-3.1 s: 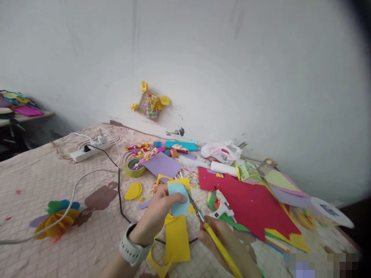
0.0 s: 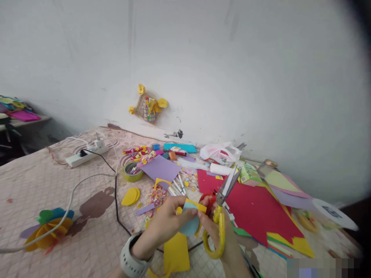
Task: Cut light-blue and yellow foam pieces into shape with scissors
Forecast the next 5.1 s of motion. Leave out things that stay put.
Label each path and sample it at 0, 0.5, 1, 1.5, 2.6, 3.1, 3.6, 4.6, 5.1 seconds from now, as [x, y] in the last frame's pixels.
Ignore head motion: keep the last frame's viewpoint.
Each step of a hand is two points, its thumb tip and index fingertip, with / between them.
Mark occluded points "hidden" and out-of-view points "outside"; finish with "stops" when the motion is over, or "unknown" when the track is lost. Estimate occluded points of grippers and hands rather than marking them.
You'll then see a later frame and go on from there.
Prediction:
scissors with yellow and red handles: [219, 208] [189, 220] [191, 222] [194, 223] [199, 224] [199, 224] [200, 224] stops
light-blue foam petal: [189, 222] [156, 190] [161, 192] [168, 198] [180, 207] stops
yellow foam petal piece: [195, 207] [162, 179] [166, 180] [172, 184] [181, 192] stops
left hand: [198, 209]/[197, 219] [160, 179]/[161, 183] [164, 182]/[165, 187] [173, 187]/[171, 195] [184, 195]/[183, 203] stops
right hand: [197, 209]/[202, 207] [178, 234]/[182, 231] unknown

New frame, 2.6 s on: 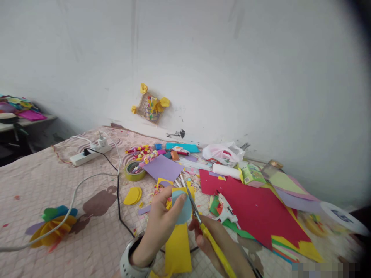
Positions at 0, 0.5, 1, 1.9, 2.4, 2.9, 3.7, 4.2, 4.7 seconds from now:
scissors with yellow and red handles: [202, 225] [201, 225] [202, 225] [203, 226] [204, 227] [204, 229] [205, 230] stops

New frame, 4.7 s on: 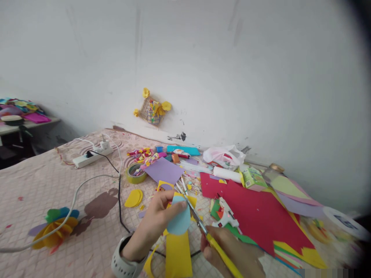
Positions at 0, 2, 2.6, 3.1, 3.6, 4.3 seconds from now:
scissors with yellow and red handles: [208, 236] [218, 242] [221, 246] [238, 250] [229, 238] [219, 223]
light-blue foam petal: [179, 215] [181, 225] [181, 228] [183, 226] [195, 243] [192, 231]
yellow foam petal piece: [185, 198] [187, 206] [189, 208] [191, 210] [197, 224] [199, 221]
left hand: [188, 203]/[184, 210] [191, 212]/[191, 221] [192, 217]/[192, 222] [195, 213]/[191, 222] [204, 233]/[201, 241] [201, 223]/[194, 230]
right hand: [202, 247]/[207, 253] [209, 256]/[221, 261] [216, 261]/[226, 263] [228, 258]/[230, 252] unknown

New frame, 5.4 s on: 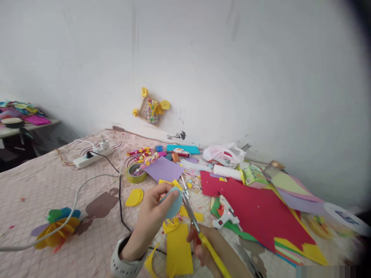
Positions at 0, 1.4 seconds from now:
light-blue foam petal: [172, 203] [183, 213]
yellow foam petal piece: [173, 187] [188, 198]
left hand: [180, 191]/[176, 201] [190, 199]/[187, 211]

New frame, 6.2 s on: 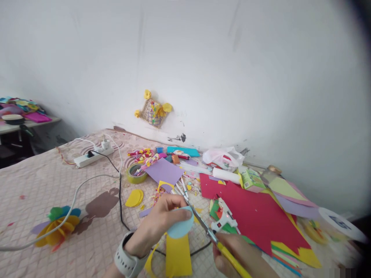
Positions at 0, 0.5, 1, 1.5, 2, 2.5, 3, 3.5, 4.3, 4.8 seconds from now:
scissors with yellow and red handles: [216, 242] [217, 243] [216, 243] [220, 245] [223, 246] [226, 249] [228, 247] [206, 241] stops
light-blue foam petal: [181, 223] [181, 223] [182, 224] [182, 227] [183, 228] [182, 230] [182, 229] [174, 194] [197, 206] [206, 206]
yellow foam petal piece: hidden hidden hidden hidden hidden hidden hidden hidden [196, 195] [139, 191]
left hand: [194, 213]/[186, 219] [195, 214]/[186, 218] [194, 214]/[188, 220] [196, 218]/[187, 223] [197, 221]/[188, 224] [194, 224]/[187, 228] [195, 224]/[187, 229] [176, 185]/[177, 192] [195, 200]/[194, 207] [142, 186]/[137, 192]
right hand: [211, 257]/[218, 260] [212, 257]/[215, 262] [209, 257]/[218, 265] [217, 264]/[221, 267] [220, 263]/[230, 268] [225, 264]/[233, 267] [224, 262]/[235, 265] [207, 247]/[209, 244] [202, 207]/[201, 210] [211, 207]/[210, 209]

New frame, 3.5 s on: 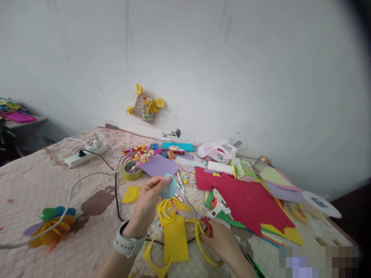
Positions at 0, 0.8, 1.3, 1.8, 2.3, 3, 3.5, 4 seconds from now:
light-blue foam petal: [169, 187] [191, 197] [200, 196] [191, 200] [168, 179] [174, 184] [178, 188] [178, 216]
yellow foam petal piece: hidden [189, 187] [134, 186] [132, 190] [130, 194] stops
yellow foam rectangle: [176, 239] [176, 239] [176, 239] [176, 239] [176, 243] [177, 233] [177, 235] [198, 225]
left hand: [171, 178]/[172, 185] [189, 192]/[188, 198] [138, 182]/[133, 189] [156, 182]/[153, 189] [170, 185]/[167, 190] [174, 190]/[169, 195] [178, 194]/[171, 200] [179, 211]/[170, 218]
right hand: [203, 234]/[205, 232] [196, 198]/[196, 200] [205, 197]/[205, 199] [195, 198]/[195, 203] [180, 275]/[174, 247] [187, 240]/[186, 244] [185, 254]/[186, 256] [208, 214]/[206, 214]

